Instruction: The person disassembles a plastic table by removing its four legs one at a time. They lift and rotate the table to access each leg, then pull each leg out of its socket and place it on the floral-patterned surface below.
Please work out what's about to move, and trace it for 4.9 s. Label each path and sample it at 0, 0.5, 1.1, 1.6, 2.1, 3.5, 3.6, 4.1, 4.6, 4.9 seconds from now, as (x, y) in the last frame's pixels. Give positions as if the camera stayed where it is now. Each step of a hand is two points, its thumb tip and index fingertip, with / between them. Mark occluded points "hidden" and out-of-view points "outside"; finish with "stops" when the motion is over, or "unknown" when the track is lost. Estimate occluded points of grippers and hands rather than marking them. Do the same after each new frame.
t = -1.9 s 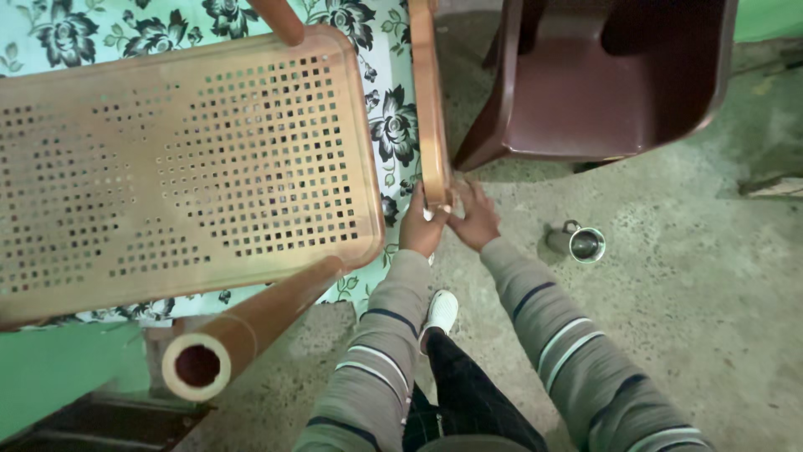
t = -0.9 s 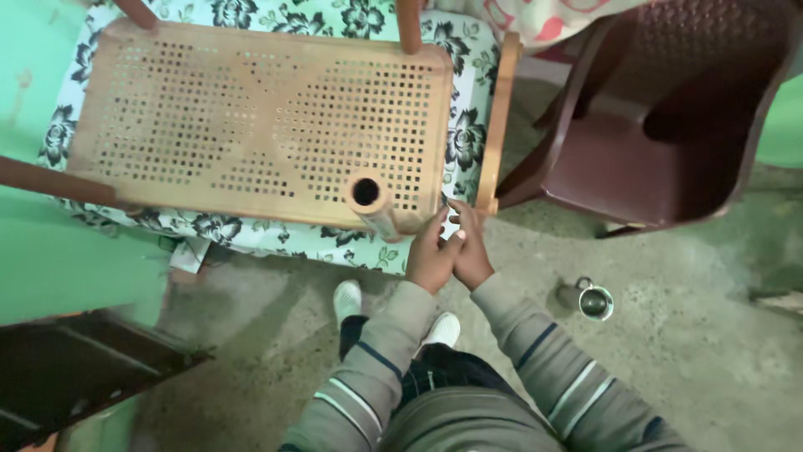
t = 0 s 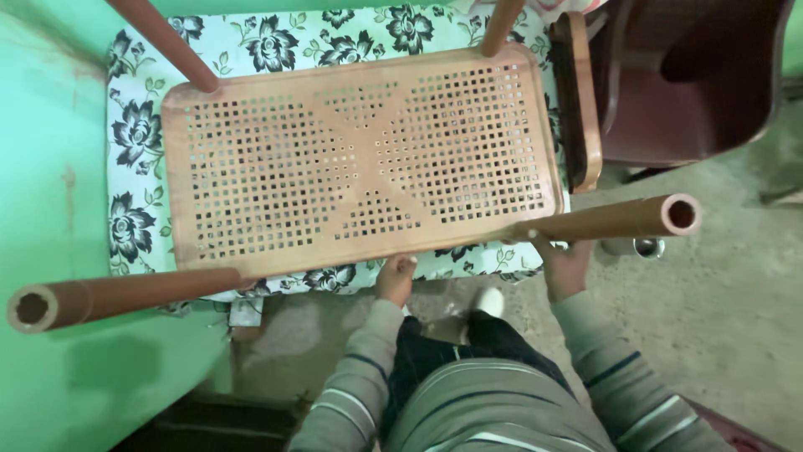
brown plastic table leg: (602, 222) (603, 226) (608, 221) (595, 235) (593, 225) (576, 209) (576, 209) (573, 211) (570, 212) (564, 209)
brown plastic table leg: (502, 25) (496, 33) (501, 15) (507, 38) (491, 44) hidden hidden hidden hidden (493, 41)
brown plastic table leg: (125, 295) (128, 301) (131, 308) (121, 287) (104, 285) (170, 286) stops
left hand: (413, 260)/(410, 260) (373, 249)/(380, 258) (361, 245)/(364, 249) (358, 240)/(364, 245) (358, 241)/(367, 247) (496, 241)/(491, 209) (506, 245)/(502, 211) (513, 227)/(515, 209) (509, 222)/(512, 211) (508, 222)/(511, 210)
right hand: (532, 236)/(551, 220) (431, 248)/(437, 245) (415, 238)/(406, 247) (414, 242)/(409, 249) (415, 241)/(409, 244) (507, 250)/(519, 238) (519, 245)/(536, 229) (521, 226)/(527, 210) (518, 223)/(520, 214) (513, 226)/(514, 215)

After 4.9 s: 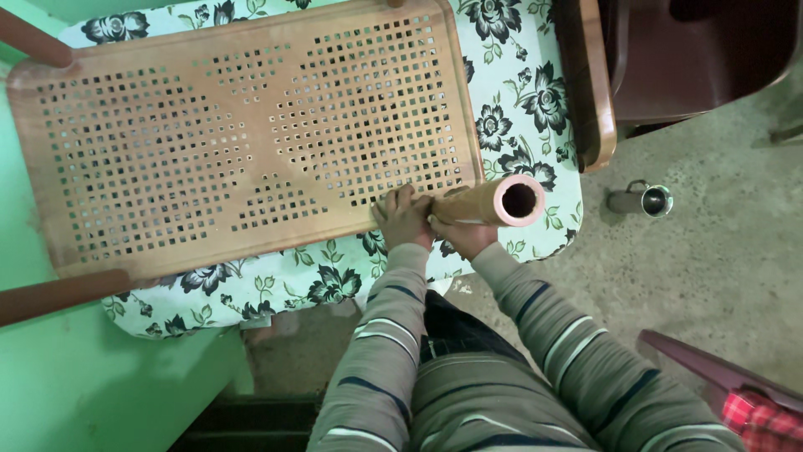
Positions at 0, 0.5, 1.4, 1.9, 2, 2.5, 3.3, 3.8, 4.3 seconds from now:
brown plastic table leg: (484, 203) (484, 206) (492, 207) (480, 210) (480, 208) (485, 208) (492, 217) (563, 162) (549, 203)
left hand: (428, 216)/(431, 202) (422, 216)/(425, 206) (402, 223)/(387, 189) (402, 221)/(386, 189) (403, 221)/(386, 189) (402, 220)/(385, 187) (402, 220)/(385, 187) (399, 217)/(382, 188) (544, 250)/(527, 215)
right hand: (429, 222)/(434, 208) (439, 232)/(455, 194) (447, 219)/(474, 188) (446, 236)/(460, 198) (446, 234)/(461, 194) (444, 233)/(468, 193) (453, 246)/(463, 219) (530, 168)/(559, 138) (549, 169)/(576, 167)

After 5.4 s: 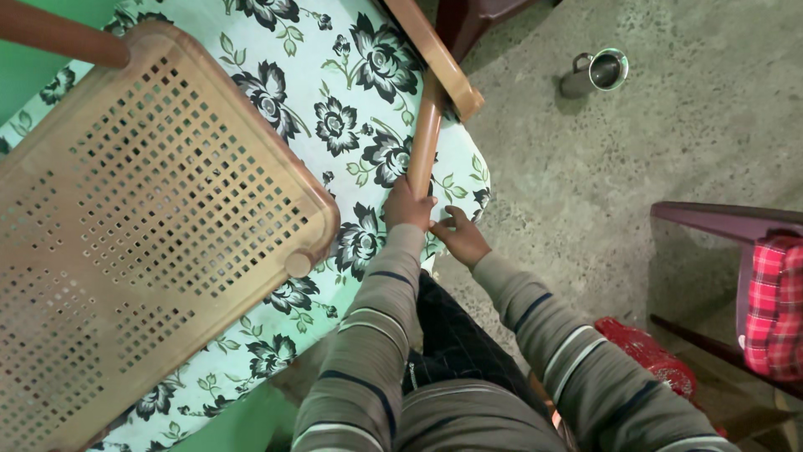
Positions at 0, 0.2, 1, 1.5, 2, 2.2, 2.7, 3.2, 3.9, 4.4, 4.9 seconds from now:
brown plastic table leg: (423, 153) (421, 153) (440, 166) (412, 252) stops
brown plastic table leg: (60, 35) (60, 35) (60, 35) (60, 35) (60, 35) (60, 35) (60, 35) (72, 19) outside outside (60, 27)
left hand: (435, 200)/(409, 182) (431, 201)/(403, 179) (433, 224)/(419, 204) (354, 245)/(341, 229) (242, 219)/(229, 207) (204, 192)/(188, 173) (186, 146)/(143, 105) (198, 142)/(149, 109) (199, 139)/(145, 105) (199, 140)/(146, 105) (193, 143)/(148, 106)
right hand: (431, 226)/(449, 207) (430, 223)/(447, 206) (439, 223)/(459, 201) (399, 235)/(412, 217) (300, 198)/(307, 163) (238, 175)/(244, 126) (100, 108)/(82, 31) (55, 83)/(34, 6) (37, 49)/(14, 14) outside (42, 70)/(32, 19)

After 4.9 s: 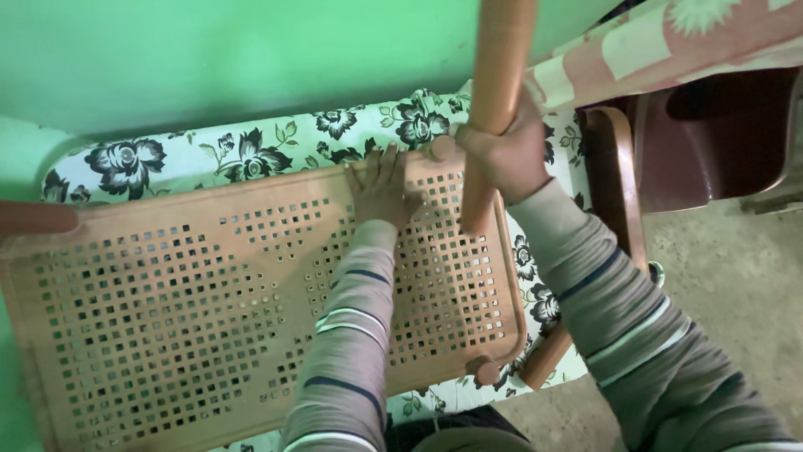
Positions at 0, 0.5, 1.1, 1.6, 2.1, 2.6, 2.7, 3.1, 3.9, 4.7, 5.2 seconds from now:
brown plastic table leg: (547, 355) (547, 355) (547, 355) (547, 355) (547, 355) (547, 355) (578, 310) (576, 298) (582, 296) (590, 285) (590, 285)
brown plastic table leg: (493, 107) (477, 237) (506, 292) (557, 340) (577, 354) (586, 359) (586, 357) (582, 338) (584, 322) (608, 304) (608, 304)
left hand: (422, 194)/(402, 148) (444, 242)/(446, 232) (520, 330)/(504, 301) (555, 383)/(543, 343) (577, 395)/(563, 354) (590, 401)/(575, 365) (587, 397)/(576, 355) (571, 391)/(570, 347) (554, 383)/(551, 335) (558, 375)/(566, 333) (477, 375)/(468, 333)
right hand: (459, 129)/(482, 93) (461, 213)/(476, 198) (516, 300)/(511, 280) (571, 379)/(557, 367) (582, 384)/(567, 381) (581, 384)/(570, 386) (581, 382)/(572, 384) (573, 363)/(576, 364) (569, 352)/(585, 348) (576, 358)/(593, 335) (476, 372)/(495, 324)

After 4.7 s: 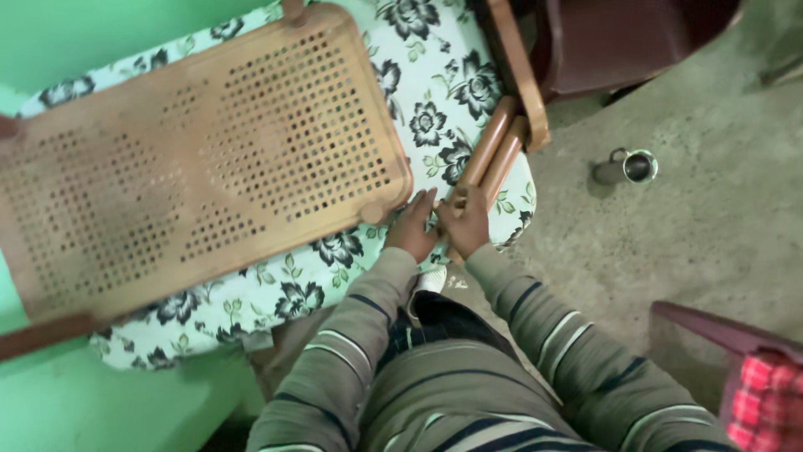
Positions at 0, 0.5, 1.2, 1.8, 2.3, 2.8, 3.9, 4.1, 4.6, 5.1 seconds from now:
brown plastic table leg: (45, 335) (45, 335) (45, 335) (45, 335) outside (4, 305) outside outside (6, 261) (95, 236)
left hand: (434, 230)/(434, 191) (340, 221)/(321, 184) (133, 293)/(113, 280) (88, 327)/(47, 321) (106, 316)/(74, 303) (103, 316)/(72, 305) (116, 315)/(82, 301) (117, 318)/(84, 301) (64, 321)/(56, 310) (115, 303)/(113, 278)
right hand: (437, 207)/(456, 189) (332, 214)/(344, 174) (106, 290)/(89, 243) outside outside outside outside outside outside (5, 287)/(32, 251)

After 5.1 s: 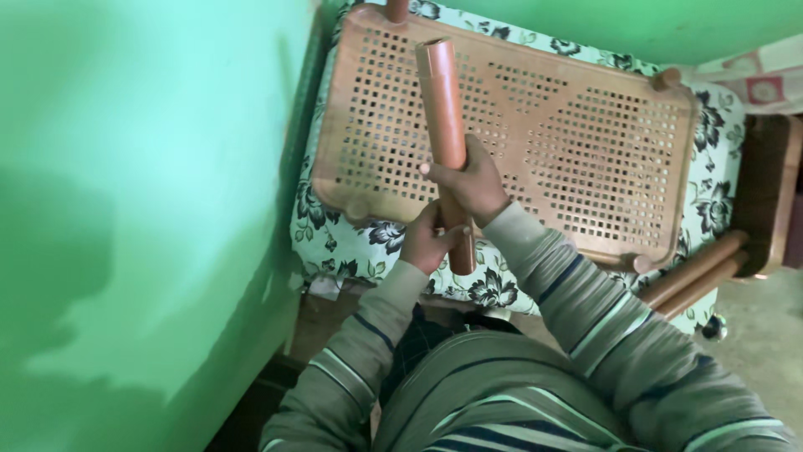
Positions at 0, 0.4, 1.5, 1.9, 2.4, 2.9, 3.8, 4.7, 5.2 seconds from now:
brown plastic table leg: (448, 157) (528, 167) (742, 260) (752, 245) (749, 229) (718, 221) (703, 218) (700, 209) (716, 213)
left hand: (466, 229)/(457, 204) (522, 238)/(510, 218) (676, 291)/(653, 277) (701, 276)/(675, 259) (692, 260)/(671, 248) (662, 253)/(647, 240) (644, 255)/(640, 226) (631, 232)/(640, 207) (648, 244)/(657, 215)
right hand: (424, 169)/(442, 149) (504, 168)/(515, 157) (685, 303)/(671, 291) (671, 300)/(662, 288) (643, 297)/(648, 286) (634, 290)/(639, 280) (652, 273)/(658, 266) (649, 278)/(662, 271) (649, 278)/(659, 273)

